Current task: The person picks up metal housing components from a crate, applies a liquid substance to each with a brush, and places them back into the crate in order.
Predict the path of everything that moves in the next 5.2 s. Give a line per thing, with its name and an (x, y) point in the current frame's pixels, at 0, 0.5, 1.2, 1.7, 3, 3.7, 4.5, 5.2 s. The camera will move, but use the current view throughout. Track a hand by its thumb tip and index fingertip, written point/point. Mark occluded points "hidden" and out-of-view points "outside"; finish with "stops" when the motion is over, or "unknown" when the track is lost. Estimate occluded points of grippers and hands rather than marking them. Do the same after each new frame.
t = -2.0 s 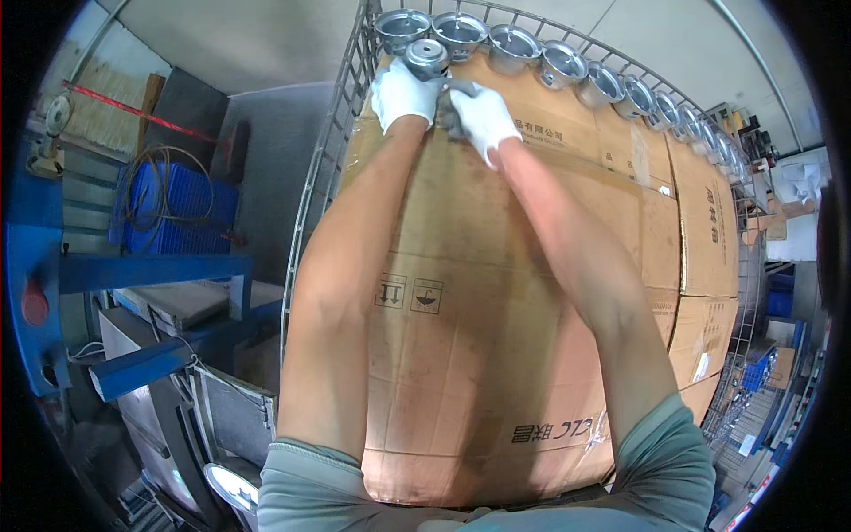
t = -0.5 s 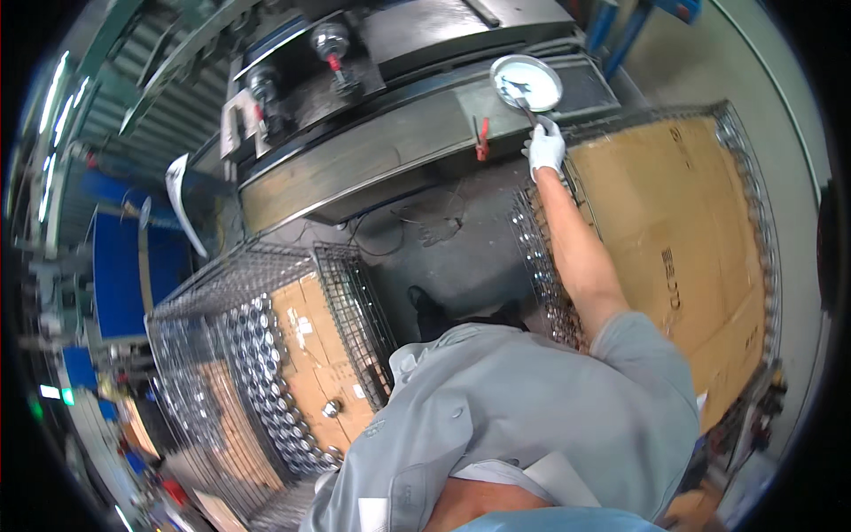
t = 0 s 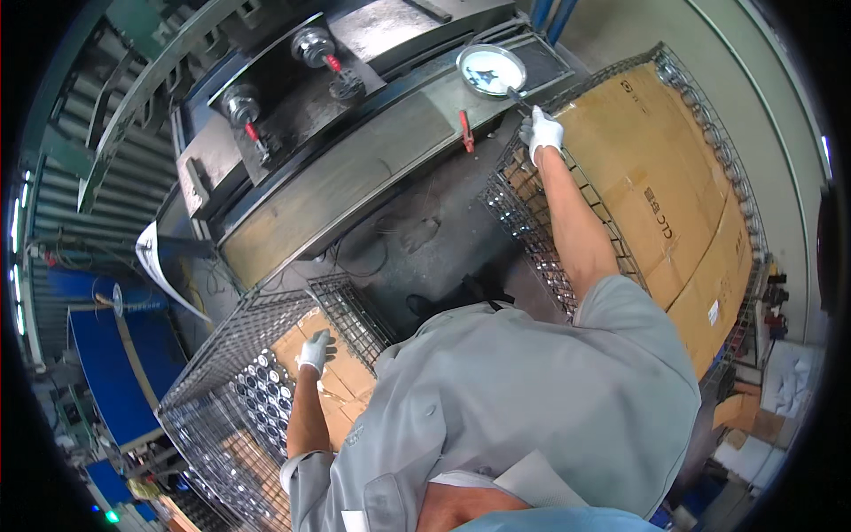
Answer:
shiny metal housing: (371, 439) (371, 439) (371, 439) (371, 439) (371, 439) (371, 439) (375, 433) (391, 406)
shiny metal housing: hidden hidden hidden hidden hidden hidden (288, 403) (346, 361)
shiny metal housing: hidden hidden hidden hidden hidden hidden (302, 421) (347, 389)
dark-handled brush: (520, 101) (514, 106) (527, 108) (287, 85) (472, 49) hidden hidden hidden
left hand: (326, 332)/(331, 334) (363, 330)/(363, 337) (368, 323)/(376, 328) (370, 354)/(380, 359) (432, 353)/(429, 355) (443, 431)/(446, 436) (375, 432)/(379, 434) (389, 409)/(391, 405)
right hand: (536, 108)/(530, 113) (524, 115)/(521, 111) (548, 112)/(541, 114) (333, 74)/(331, 68) (490, 50)/(474, 45) (366, 303)/(365, 294) (307, 400)/(299, 403) (344, 345)/(348, 348)

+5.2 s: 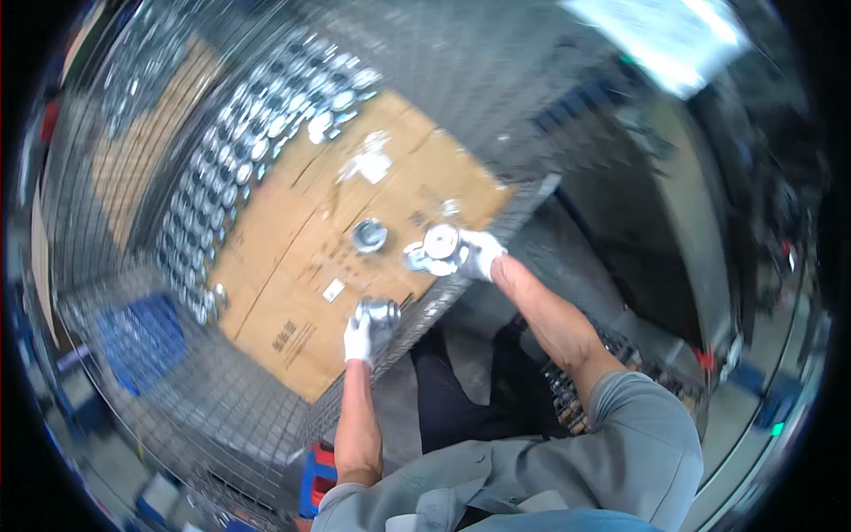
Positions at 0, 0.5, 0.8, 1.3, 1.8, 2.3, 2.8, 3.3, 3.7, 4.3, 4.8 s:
shiny metal housing: (378, 317) (685, 160) (691, 153) (707, 166) stops
shiny metal housing: (443, 245) (703, 205) (726, 223) stops
red air blow gun: (712, 363) (712, 363) (712, 363) (693, 353) (710, 387) (740, 368) (752, 354) (740, 359) (770, 355) (804, 241) (781, 312)
left hand: (367, 311)/(369, 307) (675, 187)/(673, 172) (672, 176)/(682, 147) unknown
right hand: (458, 229)/(449, 233) (683, 217)/(685, 205) (698, 291)/(703, 274) (677, 336)/(684, 344) (711, 373)/(702, 368) (722, 354)/(720, 346) (737, 335)/(730, 324) (703, 347)/(711, 324) (747, 340)/(744, 327) (789, 217)/(773, 216) (762, 300)/(753, 299)

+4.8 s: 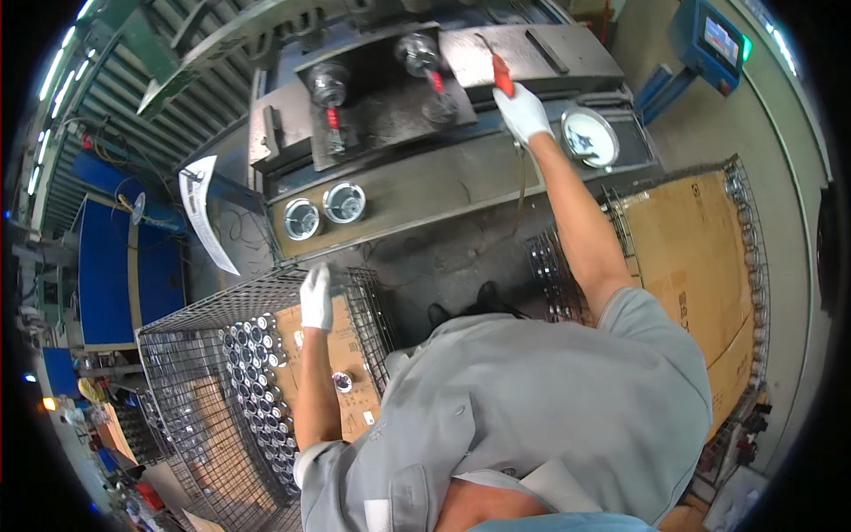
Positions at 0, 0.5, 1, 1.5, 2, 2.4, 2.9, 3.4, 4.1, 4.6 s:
shiny metal housing: (328, 84) (328, 84) (328, 84) (321, 78) (350, 199) (439, 160) stops
shiny metal housing: (418, 53) (418, 53) (418, 53) (420, 53) (512, 119) (491, 156) stops
shiny metal housing: (302, 219) (302, 219) (302, 219) (302, 219) (302, 219) (302, 219) (290, 223) (288, 130) (321, 90) (322, 86)
red air blow gun: (501, 74) (557, 195) (549, 182) stops
red-handled toggle clamp: (332, 118) (332, 118) (332, 118) (332, 118) (332, 118) (332, 118) (332, 118) (332, 118) (335, 175) (332, 177)
left hand: (322, 267)/(333, 264) (298, 158)/(298, 153) (290, 94)/(307, 102) (336, 80)/(309, 95) (356, 206)/(339, 194) (449, 178)/(426, 156) (312, 227)/(301, 231) (288, 130)/(287, 119) (329, 88)/(336, 93) (329, 80)/(337, 84)
right hand: (497, 93)/(504, 98) (546, 206)/(550, 208) (394, 57)/(397, 62) (396, 62)/(442, 48) (513, 117)/(525, 110) (495, 181)/(499, 154) (477, 178)/(477, 157) (293, 117)/(324, 82) (332, 190)/(345, 156) (330, 188)/(335, 168)

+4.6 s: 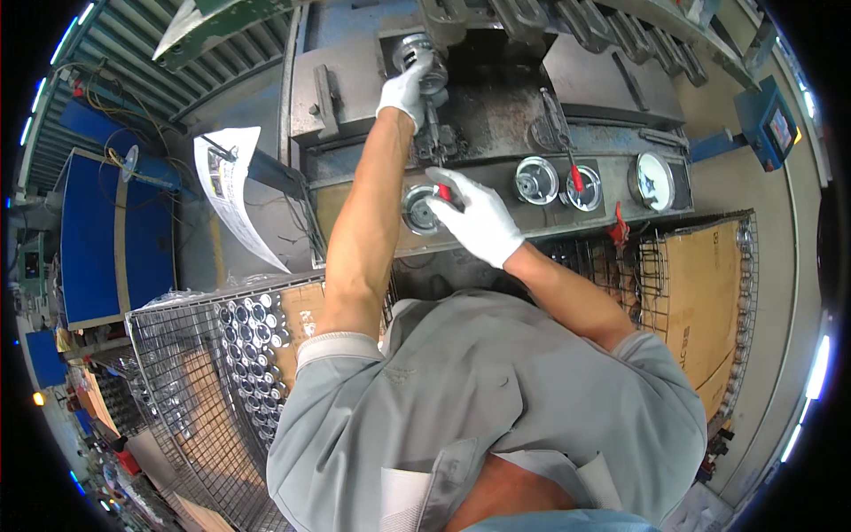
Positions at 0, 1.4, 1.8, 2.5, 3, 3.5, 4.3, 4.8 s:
shiny metal housing: (536, 180) (536, 180) (536, 180) (536, 180) (536, 180) (524, 173) (518, 172) (525, 180)
shiny metal housing: (423, 209) (423, 209) (439, 225) (523, 55) stops
red air blow gun: (618, 226) (618, 226) (618, 226) (618, 226) (618, 226) (618, 226) (582, 263) (568, 254)
red-handled toggle clamp: (444, 192) hidden (433, 116) stops
red-handled toggle clamp: (577, 178) (577, 178) (577, 178) (566, 170) (558, 136) (547, 102) stops
left hand: (427, 55)/(430, 61) (336, 222)/(339, 213) (462, 238)/(418, 205) (532, 50)/(531, 56) (529, 56)/(522, 73) (538, 196)/(538, 162) (543, 198)/(541, 188) (550, 190)/(537, 186)
right hand: (434, 202)/(436, 173) (407, 115)/(436, 99) (453, 224)/(447, 205) (556, 175)/(570, 151) (547, 111)/(547, 99) (591, 251)/(614, 246) (575, 268)/(580, 256) (566, 264)/(572, 252)

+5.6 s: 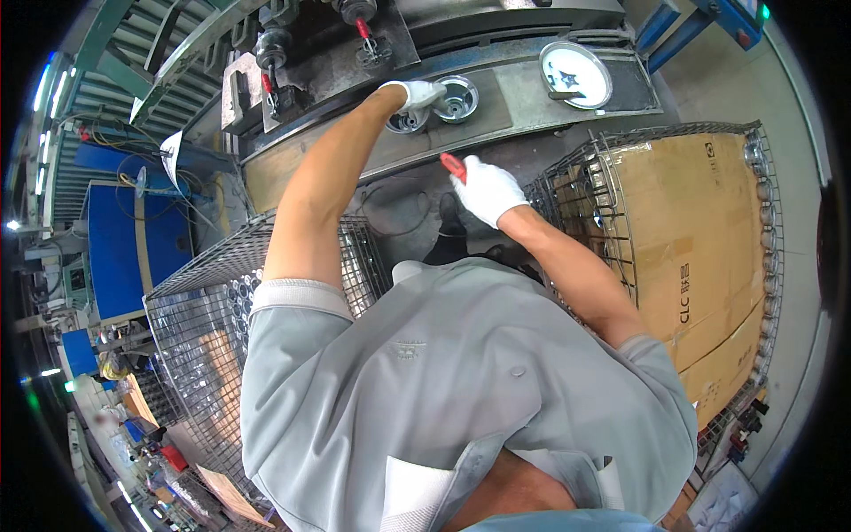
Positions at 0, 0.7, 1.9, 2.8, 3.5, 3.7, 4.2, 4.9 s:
shiny metal housing: (407, 117) (407, 117) (407, 117) (646, 186) (721, 211) (731, 204) (753, 181) (758, 186)
shiny metal housing: (453, 98) (454, 100) (456, 101) (682, 234) (734, 256) (739, 246) (759, 214) (762, 210)
red air blow gun: (453, 166) (482, 163) (525, 132) stops
left hand: (442, 94)/(441, 111) (446, 90)/(437, 106) (410, 140)/(401, 111) (631, 210)/(646, 135) (712, 221)/(720, 194) (722, 214)/(732, 186) (748, 192)/(746, 168) (744, 194)/(746, 181)
right hand: (456, 181)/(471, 177) (477, 178)/(493, 178) (518, 160)/(538, 158) (654, 242)/(670, 240) (725, 252)/(734, 257) (728, 243)/(740, 249) (749, 205)/(763, 220) (747, 215)/(751, 219)

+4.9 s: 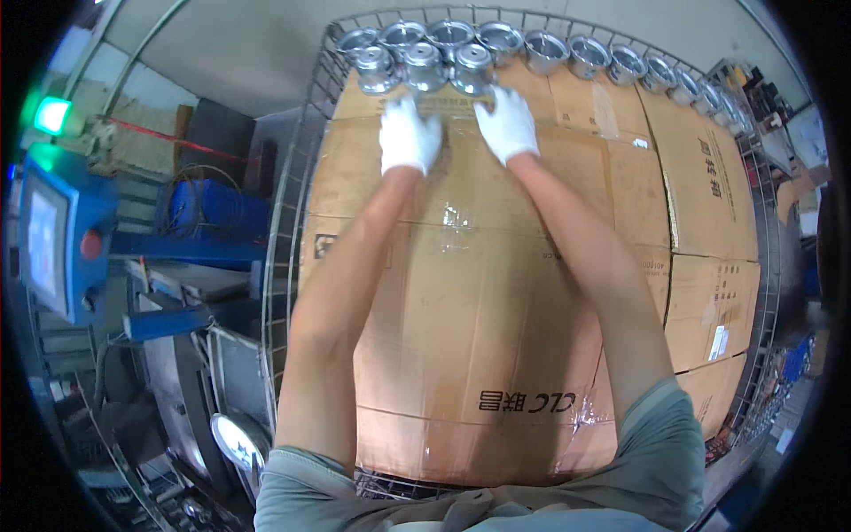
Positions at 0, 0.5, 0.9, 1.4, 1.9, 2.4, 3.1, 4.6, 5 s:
dark-handled brush: (255, 472) (255, 472) (258, 463) (264, 445) (284, 463) (290, 447) (287, 464) outside outside
left hand: (434, 116)/(414, 99) (420, 505)/(426, 497) (392, 525)/(395, 521) outside (393, 530)/(398, 523) (405, 526)/(402, 521) outside/(391, 529) outside outside
right hand: (478, 107)/(490, 91) (328, 385)/(326, 355) (265, 464)/(248, 451) (264, 446)/(262, 429) (294, 465)/(292, 450) (302, 444)/(305, 440) (308, 467)/(302, 453) outside/(215, 523) outside/(202, 530)

